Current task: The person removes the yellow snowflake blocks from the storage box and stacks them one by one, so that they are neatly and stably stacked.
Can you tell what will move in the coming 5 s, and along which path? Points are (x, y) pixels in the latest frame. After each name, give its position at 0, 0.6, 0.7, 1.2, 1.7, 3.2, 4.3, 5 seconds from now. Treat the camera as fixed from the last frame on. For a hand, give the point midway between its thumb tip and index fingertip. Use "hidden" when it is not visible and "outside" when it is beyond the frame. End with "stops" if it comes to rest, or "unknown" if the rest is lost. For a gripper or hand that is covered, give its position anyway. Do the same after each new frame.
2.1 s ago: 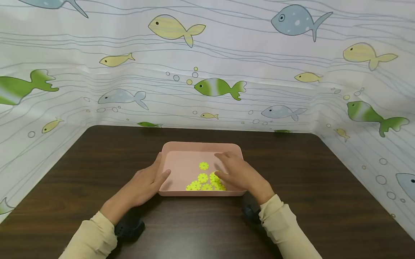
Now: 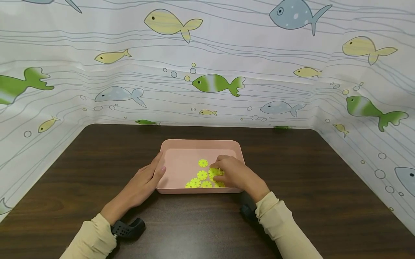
yellow snowflake block: (217, 171) (222, 165) (228, 161) (253, 161) (254, 170) (253, 171) stops
right hand: (208, 175) (218, 170) (224, 167) (248, 164) (250, 174) (250, 174) (248, 172) (247, 172)

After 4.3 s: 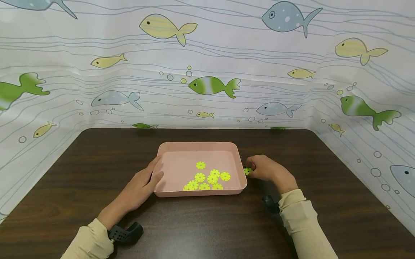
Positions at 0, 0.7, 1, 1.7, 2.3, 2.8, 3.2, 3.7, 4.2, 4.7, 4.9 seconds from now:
right hand: (245, 173) (245, 173) (245, 173) (222, 178) (221, 178) (225, 180) (224, 179) (221, 177) (223, 182) stops

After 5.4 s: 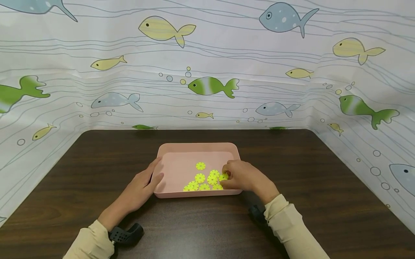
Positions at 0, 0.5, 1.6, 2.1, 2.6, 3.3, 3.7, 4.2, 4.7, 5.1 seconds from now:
yellow snowflake block: (224, 177) (223, 178) (222, 179) (222, 179) (222, 178) (222, 178) (225, 170) (255, 159) (249, 170) (248, 170)
right hand: (222, 185) (220, 185) (218, 185) (218, 185) (218, 184) (218, 184) (222, 176) (250, 163) (245, 174) (245, 174)

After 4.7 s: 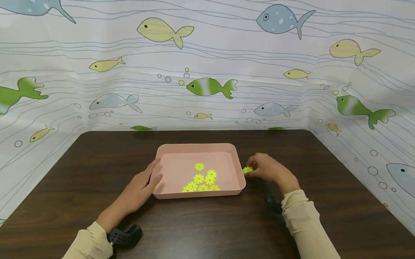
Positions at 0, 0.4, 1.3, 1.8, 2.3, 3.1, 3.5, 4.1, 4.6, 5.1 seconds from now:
yellow snowflake block: (209, 180) (209, 180) (209, 180) (209, 180) (211, 180) (213, 180) (212, 180) (213, 180) (218, 175) (248, 155)
right hand: (244, 174) (243, 175) (236, 161) (209, 178) (206, 184) (209, 185) (208, 184) (210, 182) (214, 179) (245, 159)

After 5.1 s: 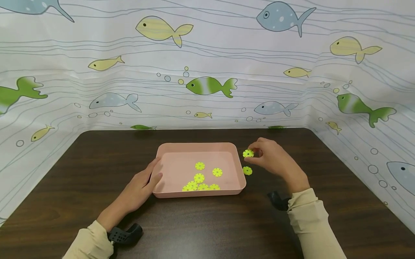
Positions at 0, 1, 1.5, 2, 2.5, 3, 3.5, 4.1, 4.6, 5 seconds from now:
yellow snowflake block: (248, 154) (247, 168) stops
right hand: (245, 158) (244, 172) (243, 173) (236, 160) (222, 173) (216, 183) (212, 181) stops

